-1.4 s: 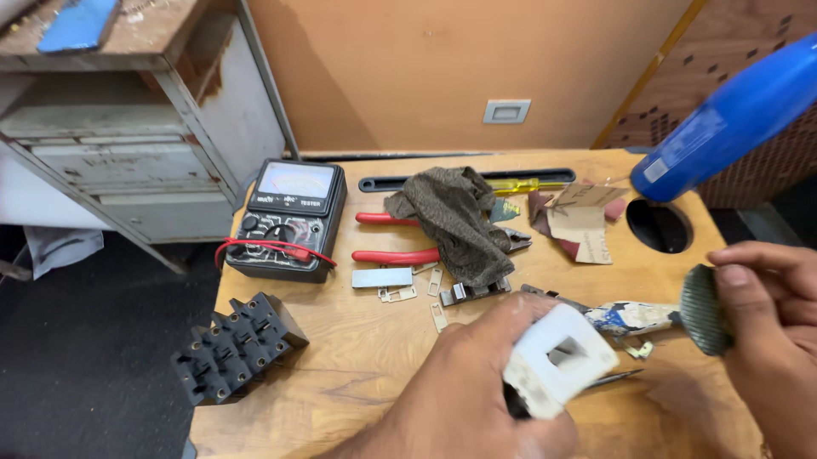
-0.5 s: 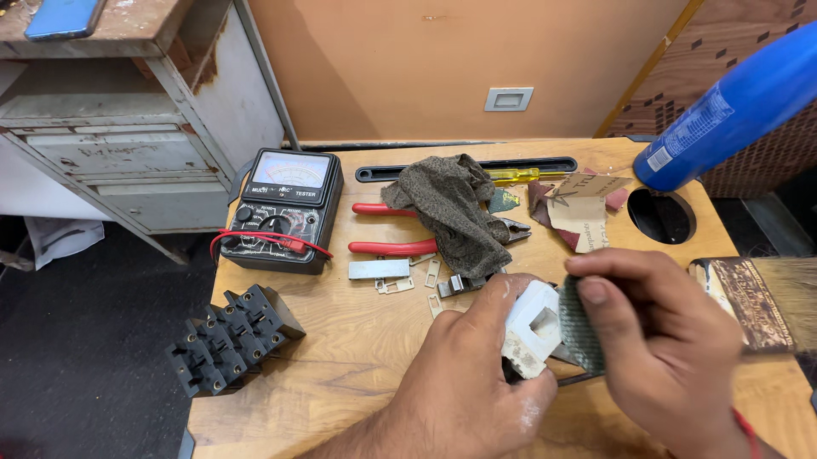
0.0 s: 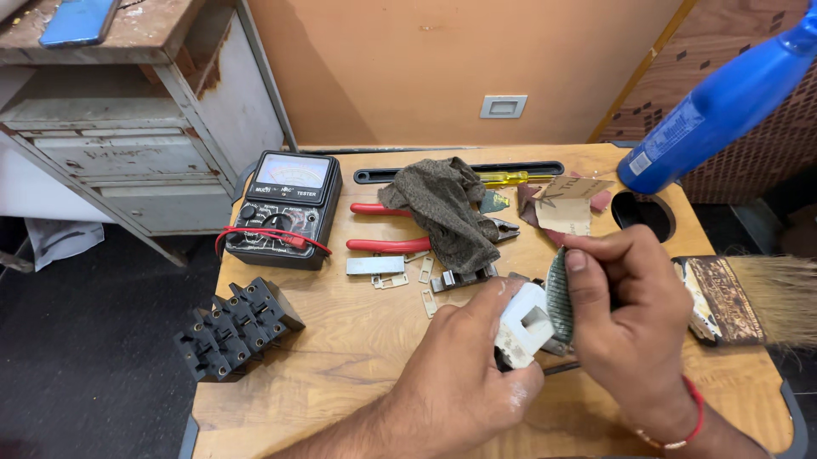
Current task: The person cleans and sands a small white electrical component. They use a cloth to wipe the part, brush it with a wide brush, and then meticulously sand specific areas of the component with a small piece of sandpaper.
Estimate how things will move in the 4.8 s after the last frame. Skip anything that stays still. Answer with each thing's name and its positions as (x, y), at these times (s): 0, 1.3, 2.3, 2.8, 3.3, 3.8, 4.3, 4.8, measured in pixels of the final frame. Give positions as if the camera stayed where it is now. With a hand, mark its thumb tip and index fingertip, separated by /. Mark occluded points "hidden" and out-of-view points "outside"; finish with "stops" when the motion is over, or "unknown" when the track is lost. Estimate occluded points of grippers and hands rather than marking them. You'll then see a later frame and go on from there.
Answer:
white plastic coil component: (526, 324) (523, 338) (528, 338) (523, 330) (527, 342) (528, 358) (521, 362) (518, 370)
green abrasive disc fragment: (560, 296) (547, 343) (566, 320) (551, 337) (557, 338) (552, 337) (542, 339) (538, 346)
left hand: (522, 371)/(525, 298) (530, 387)/(536, 306) (536, 392)/(532, 307) (525, 385)/(527, 300) (535, 396)/(537, 310) (530, 407)/(543, 324) (519, 405)/(526, 341) (521, 420)/(531, 357)
right hand: (577, 258)/(576, 253) (563, 302)/(562, 295) (586, 275)/(583, 272) (571, 291)/(570, 290) (578, 295)/(580, 290) (570, 295)/(568, 286) (556, 298)/(556, 296) (548, 306)/(550, 302)

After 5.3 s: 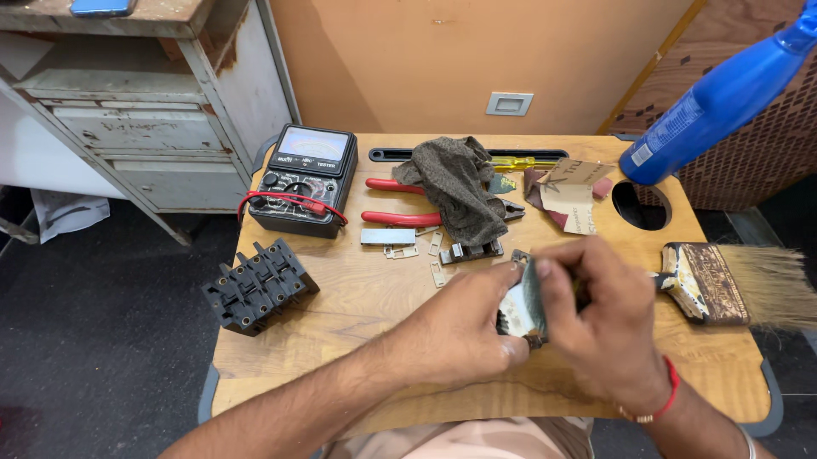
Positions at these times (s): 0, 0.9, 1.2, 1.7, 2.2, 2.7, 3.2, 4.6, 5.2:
white plastic coil component: (516, 310) (515, 317) (514, 316) (509, 299) (510, 306) (513, 279) (516, 280) stops
green abrasive disc fragment: (535, 296) (529, 289) (527, 286) (532, 309) (529, 286) (536, 293) (545, 288) (551, 284) (537, 308)
left hand: (512, 343)/(520, 301) (517, 347)/(528, 302) (521, 349)/(531, 307) (515, 339)/(517, 298) (515, 342)/(524, 290) (520, 319)/(528, 262) (523, 322)/(526, 258) (521, 326)/(525, 264) (520, 332)/(525, 259)
right hand: (546, 262)/(545, 262) (541, 254)/(546, 250) (538, 250)/(545, 248) (536, 273)/(540, 273) (540, 250)/(545, 248) (551, 258)/(558, 257) (562, 248)/(568, 251) (571, 247)/(575, 245) (555, 274)/(559, 268)

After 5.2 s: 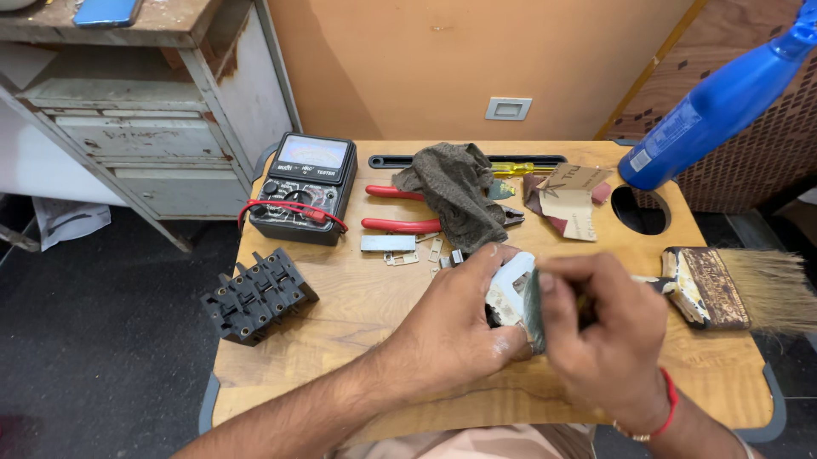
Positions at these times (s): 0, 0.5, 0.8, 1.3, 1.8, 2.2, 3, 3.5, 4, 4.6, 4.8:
white plastic coil component: (512, 288) (516, 289) (518, 298) (523, 306) (517, 293) (524, 297) (523, 297) (521, 291) (517, 288) (519, 302) (517, 300)
green abrasive disc fragment: (534, 310) (552, 285) (544, 290) (552, 282) (550, 293) (561, 283) (563, 284) (565, 276) (559, 287) (547, 306) (539, 313)
left hand: (517, 334)/(521, 261) (514, 337)/(520, 268) (516, 346)/(523, 279) (521, 347)/(534, 281) (518, 339)/(529, 272) (531, 340)/(535, 268) (519, 341)/(517, 266) (514, 335)/(519, 265) (521, 332)/(514, 255) (527, 341)/(530, 277) (525, 341)/(531, 276)
right hand: (551, 275)/(555, 270) (572, 246)/(576, 243) (558, 256)/(560, 251) (566, 241)/(567, 237) (564, 256)/(565, 252) (584, 243)/(585, 240) (586, 251)/(591, 249) (589, 239)/(591, 238) (580, 250)/(586, 249) (561, 270)/(564, 268) (557, 275)/(561, 277)

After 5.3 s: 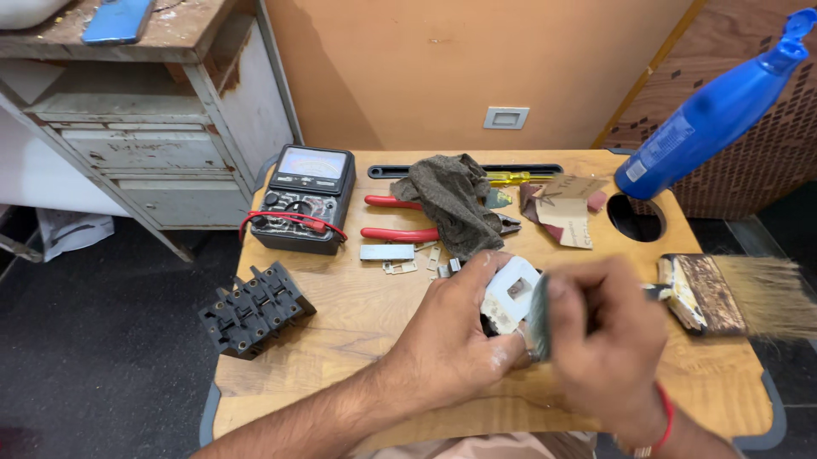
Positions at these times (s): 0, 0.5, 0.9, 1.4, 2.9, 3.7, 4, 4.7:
white plastic coil component: (512, 295) (522, 288) (482, 241) (446, 206) hidden (467, 247) (465, 217) (481, 250)
green abrasive disc fragment: (540, 317) (522, 322) (509, 325) (499, 327) stops
dark grey-brown cloth rag: (454, 203) (454, 203) (454, 203) (440, 178) (464, 209) (481, 206) (541, 200) (501, 206)
left hand: (513, 338)/(518, 270) (523, 327)/(520, 253) (487, 281)/(483, 216) (459, 243)/(448, 180) (480, 259)/(464, 205) (468, 260)/(441, 167) (464, 233)/(480, 197) (459, 223)/(486, 232)
right hand: (559, 279)/(562, 283) (504, 310)/(519, 279) (509, 291)/(500, 277) (476, 238)/(470, 180) (469, 137)/(478, 164) (490, 189)/(476, 182) (586, 152)/(555, 166) (518, 161)/(505, 160)

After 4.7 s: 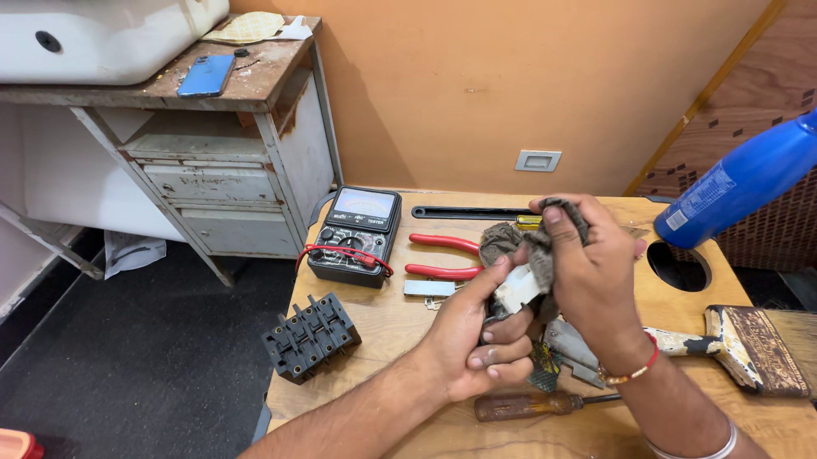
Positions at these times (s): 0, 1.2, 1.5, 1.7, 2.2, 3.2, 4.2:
white plastic coil component: (518, 288) (533, 260) (528, 253) (517, 245) (520, 257) (511, 223) (457, 347)
dark grey-brown cloth rag: (539, 249) (546, 252) (551, 253) (568, 248) (531, 238) (508, 260) (508, 260)
left hand: (497, 261)/(523, 271) (502, 257)/(511, 298) (482, 250)/(521, 294) (471, 247)/(515, 283) (488, 255)/(525, 294) (463, 229)/(501, 272) (444, 375)/(440, 334)
right hand: (554, 207)/(541, 206) (571, 211)/(533, 252) (574, 208)/(534, 219) (606, 197)/(559, 202) (531, 220)/(536, 229) (560, 210)/(539, 204) (544, 376)/(552, 359)

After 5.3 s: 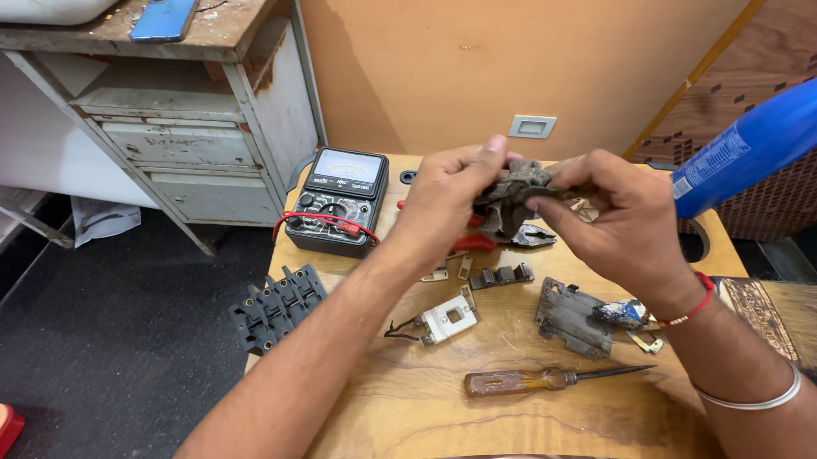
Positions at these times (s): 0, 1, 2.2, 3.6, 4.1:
green abrasive disc fragment: (546, 195) (658, 176) (595, 263) (599, 112) (530, 165)
dark grey-brown cloth rag: (508, 198) (481, 147) (594, 211) (569, 172) (490, 194)
left hand: (494, 147)/(519, 173) (496, 74)/(493, 98) (595, 205)/(620, 194) (572, 290)/(579, 218) (450, 367)/(436, 299)
right hand: (533, 201)/(558, 193) (649, 183)/(666, 194) (608, 256)/(572, 246) (594, 100)/(606, 112) (527, 162)/(537, 155)

